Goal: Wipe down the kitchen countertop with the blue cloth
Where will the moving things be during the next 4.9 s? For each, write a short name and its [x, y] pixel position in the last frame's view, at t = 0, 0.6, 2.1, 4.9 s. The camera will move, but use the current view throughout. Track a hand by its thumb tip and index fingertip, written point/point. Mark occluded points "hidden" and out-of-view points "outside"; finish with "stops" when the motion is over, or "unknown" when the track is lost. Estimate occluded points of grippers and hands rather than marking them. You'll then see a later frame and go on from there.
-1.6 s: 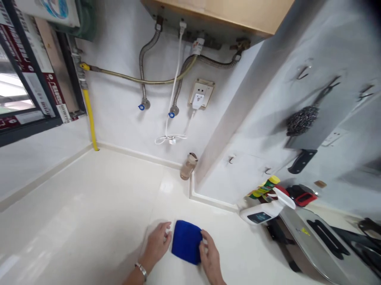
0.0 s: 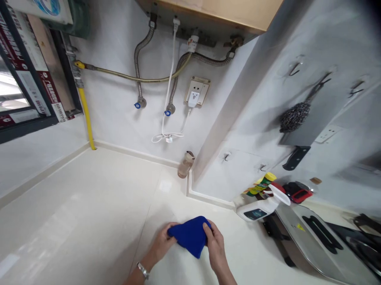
blue cloth: [191, 234] [189, 236] [186, 242] [168, 172]
left hand: [180, 237]/[181, 226] [171, 237]/[179, 225] [171, 250]/[180, 245] [175, 175]/[175, 168]
right hand: [204, 223]/[201, 221] [205, 225]/[202, 224] [207, 241]/[209, 236] unknown

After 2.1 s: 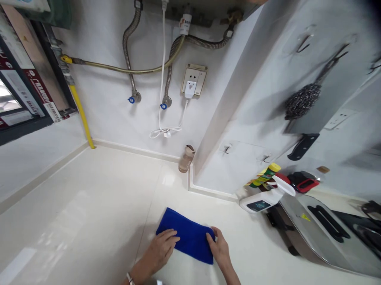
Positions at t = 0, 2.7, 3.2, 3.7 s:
blue cloth: [188, 236] [168, 167] [165, 172] [178, 215]
left hand: [173, 245]/[181, 239] [176, 170]/[175, 163] [173, 176]/[172, 168] [187, 226]/[188, 209]

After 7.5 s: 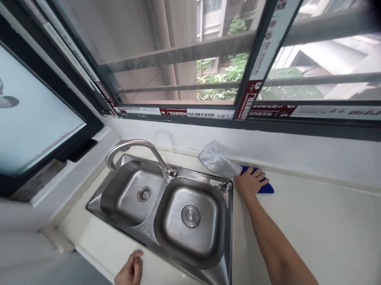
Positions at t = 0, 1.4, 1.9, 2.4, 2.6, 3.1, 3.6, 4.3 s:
blue cloth: [256, 180] hidden hidden [149, 277] [120, 274] [105, 248] [101, 263] outside

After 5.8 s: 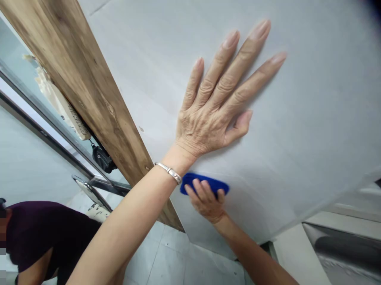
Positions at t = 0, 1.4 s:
left hand: [257, 111]/[279, 56] [243, 109]/[280, 49]

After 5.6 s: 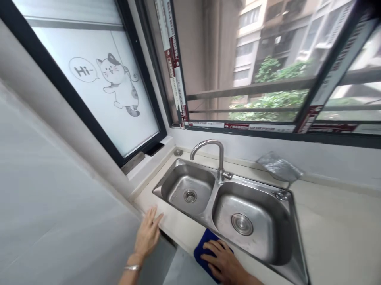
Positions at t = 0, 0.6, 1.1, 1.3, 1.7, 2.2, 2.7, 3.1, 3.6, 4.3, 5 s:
blue cloth: [211, 252] outside outside outside outside [306, 224] [304, 197] [306, 210] [310, 246] [335, 233] [317, 187]
left hand: [152, 227]/[159, 214] [184, 216]/[181, 208] [185, 216]/[182, 206] [184, 217]/[182, 208] [185, 225]/[181, 217] [186, 224]/[182, 217] [187, 225]/[182, 217] [187, 226]/[182, 218] [186, 229]/[182, 219] [187, 224]/[182, 217] [187, 223]/[182, 216]

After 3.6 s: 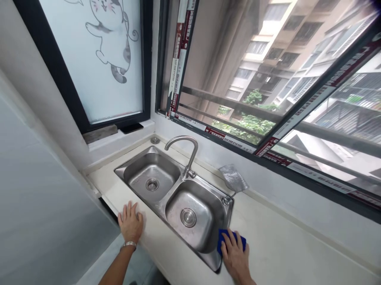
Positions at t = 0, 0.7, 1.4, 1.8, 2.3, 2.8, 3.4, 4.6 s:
blue cloth: [231, 242] [250, 235] [251, 201] [239, 212] [229, 260] outside [166, 233] [161, 203]
right hand: [225, 245]/[223, 235] [247, 235]/[252, 226] [244, 195]/[249, 194] [235, 213]/[234, 205] [227, 263]/[224, 248] outside [160, 239]/[163, 222] [162, 199]/[160, 194]

